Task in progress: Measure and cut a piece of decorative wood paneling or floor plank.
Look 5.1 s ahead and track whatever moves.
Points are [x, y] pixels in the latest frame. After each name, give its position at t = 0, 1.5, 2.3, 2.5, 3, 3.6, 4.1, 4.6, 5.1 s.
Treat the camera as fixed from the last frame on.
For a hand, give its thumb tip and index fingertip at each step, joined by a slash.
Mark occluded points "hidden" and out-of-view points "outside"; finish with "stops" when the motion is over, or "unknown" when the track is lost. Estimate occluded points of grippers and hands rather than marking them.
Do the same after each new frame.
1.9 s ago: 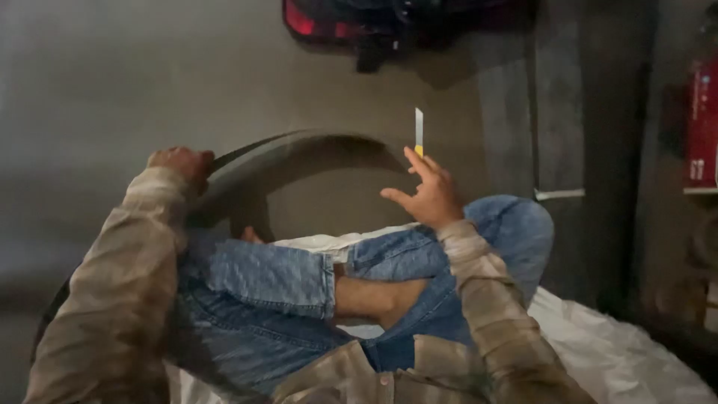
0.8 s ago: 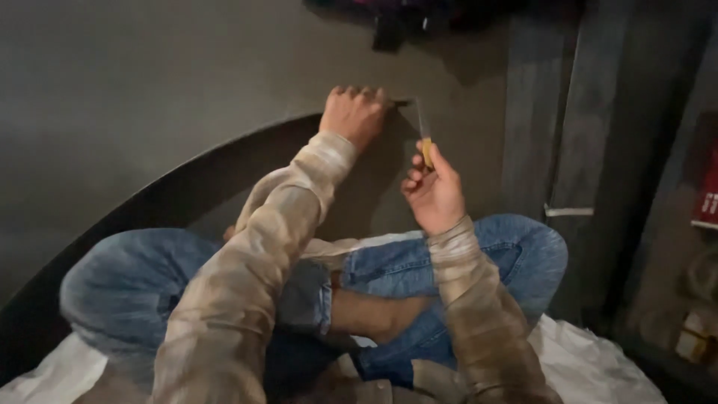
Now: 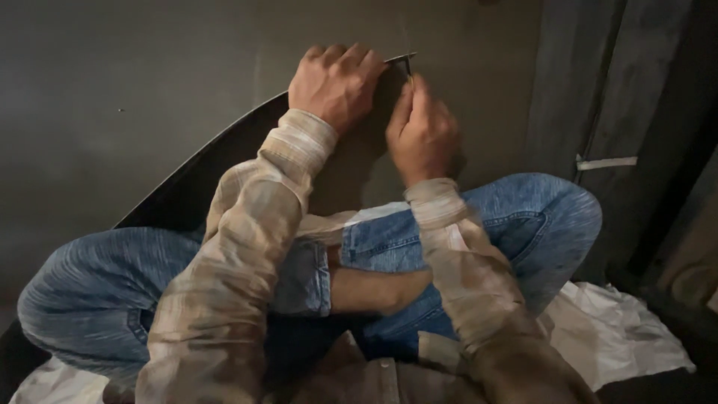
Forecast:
long gray vinyl plank: [179, 196] [162, 199] [164, 198] [165, 199] [164, 197] [168, 189] [189, 183] [145, 200] [149, 199]
utility blade with yellow grip: [408, 70] [397, 78] [399, 71] [401, 67] [396, 67] [391, 68] [387, 69] stops
left hand: [379, 66]/[366, 66] [372, 85]/[374, 73] [371, 82]/[370, 76] [371, 81]/[370, 71] [376, 80]/[372, 68] [371, 80]/[371, 70] [368, 75]/[367, 72] [360, 92]/[366, 80] [368, 94]/[368, 81]
right hand: [407, 87]/[413, 75] [396, 96]/[403, 109] [398, 97]/[402, 104] [396, 96]/[400, 108] [393, 93]/[402, 108] [387, 106]/[392, 104] [383, 97]/[388, 102] stops

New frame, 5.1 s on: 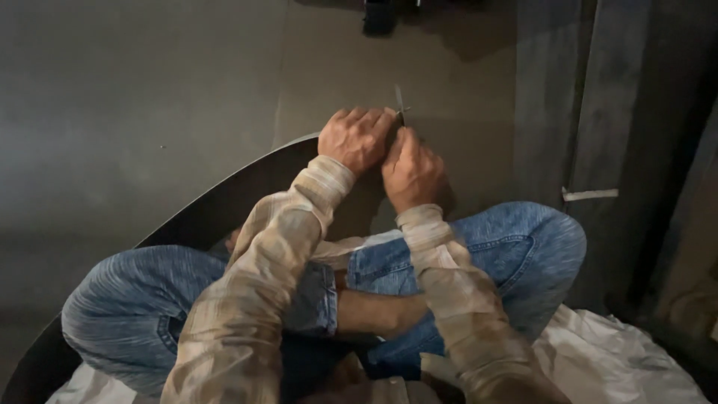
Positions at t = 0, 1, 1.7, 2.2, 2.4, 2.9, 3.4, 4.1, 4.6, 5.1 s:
long gray vinyl plank: [191, 222] [194, 227] [201, 237] [196, 228] [195, 223] [190, 219] [192, 220] [193, 214] [195, 208] [193, 206]
utility blade with yellow grip: [401, 110] [398, 112] [391, 105] [395, 102] [398, 104] [397, 100] [392, 100] [393, 94] [397, 89] [399, 89]
left hand: [385, 127]/[386, 116] [386, 132]/[389, 116] [387, 129]/[386, 118] [381, 123]/[373, 117] [381, 122]/[373, 117] [379, 123]/[373, 120] [375, 120]/[372, 113] stops
right hand: [399, 134]/[401, 131] [399, 134]/[403, 133] [400, 138]/[402, 120] [395, 131]/[404, 123] [394, 131]/[404, 131] [395, 128]/[407, 120] [397, 123]/[401, 111] [395, 117]/[400, 104] [392, 118]/[404, 103] [398, 122]/[405, 109]

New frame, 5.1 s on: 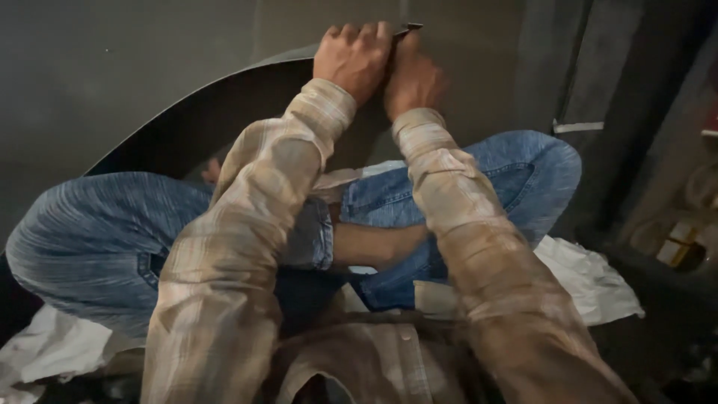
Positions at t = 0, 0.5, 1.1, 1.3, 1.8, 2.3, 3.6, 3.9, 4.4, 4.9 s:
long gray vinyl plank: [163, 139] [171, 144] [192, 154] [207, 161] [223, 157] [200, 180] [43, 266] [65, 233] [113, 184] [134, 169]
utility blade with yellow grip: [405, 16] hidden hidden hidden hidden [416, 67] hidden [417, 95] [384, 58] [379, 51]
left hand: [383, 45]/[377, 38] [388, 40]/[382, 37] [392, 32]/[399, 24] [393, 32]/[394, 28] [399, 24]/[404, 25] outside [370, 105]/[363, 107] [377, 107]/[355, 78] [371, 106]/[368, 77] [370, 100]/[367, 71]
right hand: [400, 56]/[409, 41] [399, 52]/[407, 43] [401, 58]/[406, 44] [398, 52]/[406, 43] [402, 86]/[406, 59] [422, 79]/[411, 105] [409, 119]/[411, 103] [429, 111]/[432, 108] [398, 68]/[389, 52] [398, 62]/[380, 46]

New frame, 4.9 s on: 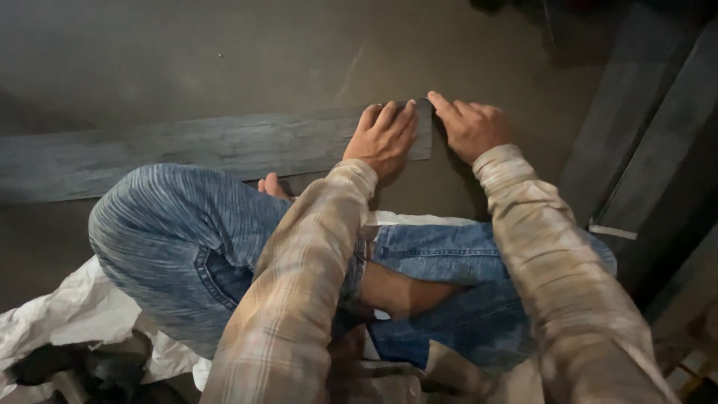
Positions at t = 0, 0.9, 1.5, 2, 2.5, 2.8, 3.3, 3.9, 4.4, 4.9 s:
long gray vinyl plank: [179, 146] [187, 143] [186, 145] [195, 145] [190, 146] [186, 156] [196, 142] [208, 140] [210, 139] [218, 137]
utility blade with yellow grip: [430, 99] [430, 98] [438, 102] [427, 109] [464, 118] [444, 109] [439, 79] [433, 79] [437, 76] [432, 80]
left hand: [409, 138]/[414, 112] [406, 138]/[418, 106] [407, 134]/[419, 105] [409, 146]/[421, 105] [415, 138]/[423, 106] [415, 120]/[411, 86] [413, 114]/[412, 89] [414, 115]/[415, 89] stops
right hand: [444, 112]/[432, 95] [452, 120]/[437, 93] [457, 130]/[445, 99] [434, 147]/[436, 112] [461, 130]/[475, 103] [451, 122]/[454, 101] [447, 81]/[448, 77] [443, 77]/[449, 77] [448, 76]/[448, 78] [453, 80]/[452, 79]

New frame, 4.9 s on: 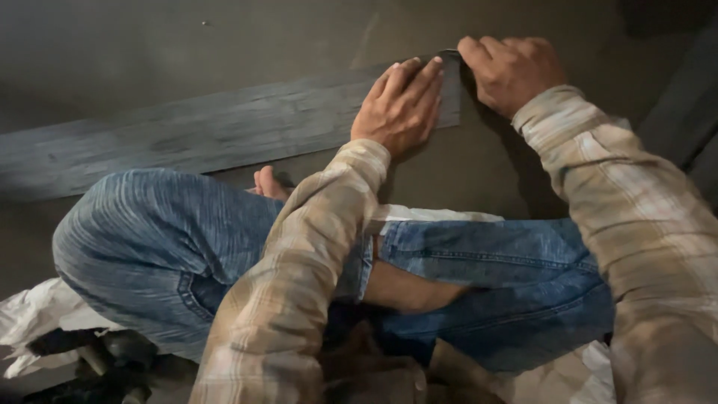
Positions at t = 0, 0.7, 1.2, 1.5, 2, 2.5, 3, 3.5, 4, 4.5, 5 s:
long gray vinyl plank: [202, 132] [200, 140] [203, 142] [200, 143] [195, 146] [169, 152] [135, 152] [126, 108] [141, 108] [126, 115] [119, 116]
utility blade with yellow grip: [453, 52] [455, 53] [463, 60] [465, 59] [468, 64] [473, 64] [479, 64] stops
left hand: [435, 96]/[437, 72] [437, 98]/[438, 73] [440, 100]/[442, 74] [439, 100]/[442, 72] [442, 98]/[444, 71] [442, 105]/[422, 70] [440, 171]/[415, 142] [404, 218]/[412, 188] [406, 224]/[408, 201] [414, 241]/[414, 208] [405, 267]/[408, 231]
right hand: [480, 57]/[479, 55] [483, 64]/[478, 52] [487, 78]/[485, 66] [487, 83]/[483, 68] [486, 92]/[483, 72] [501, 94]/[514, 80] [453, 144]/[448, 159] [435, 186]/[426, 192] [438, 204]/[431, 206] [451, 228]/[448, 217] [444, 263]/[438, 252]

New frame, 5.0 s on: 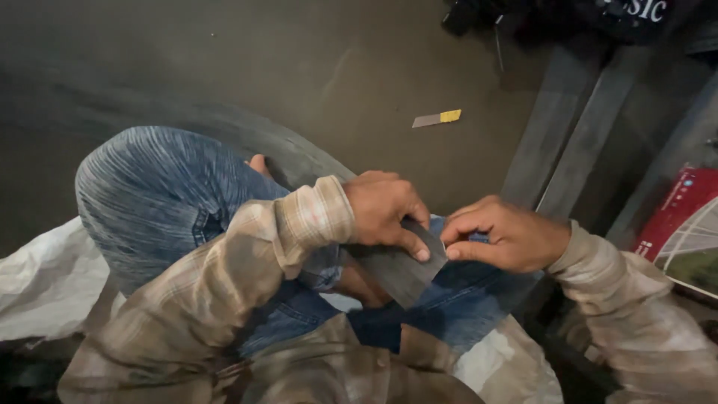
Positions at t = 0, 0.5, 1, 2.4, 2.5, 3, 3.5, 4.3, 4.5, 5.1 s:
long gray vinyl plank: [179, 112] [177, 101] [182, 107] [203, 105] [202, 107] [163, 131] [165, 122] [186, 128] stops
utility blade with yellow grip: [436, 118] [436, 118] [436, 118] [436, 118] [436, 118] [436, 118] [449, 119] [422, 112] [420, 112] [431, 113]
left hand: [424, 259]/[420, 234] [429, 263]/[431, 240] [432, 241]/[421, 225] [422, 280]/[426, 264] [424, 269]/[428, 252] [449, 160]/[458, 138] [404, 147]/[386, 132] [400, 130]/[395, 122] [413, 126]/[398, 124] [403, 125]/[402, 122]
right hand: [451, 258]/[443, 252] [457, 258]/[453, 257] [467, 226]/[465, 238] [449, 266]/[446, 274] [452, 254]/[450, 262] [436, 157]/[439, 142] [460, 124]/[465, 121] [435, 135]/[441, 134] [435, 134]/[441, 132] [442, 130]/[447, 119]

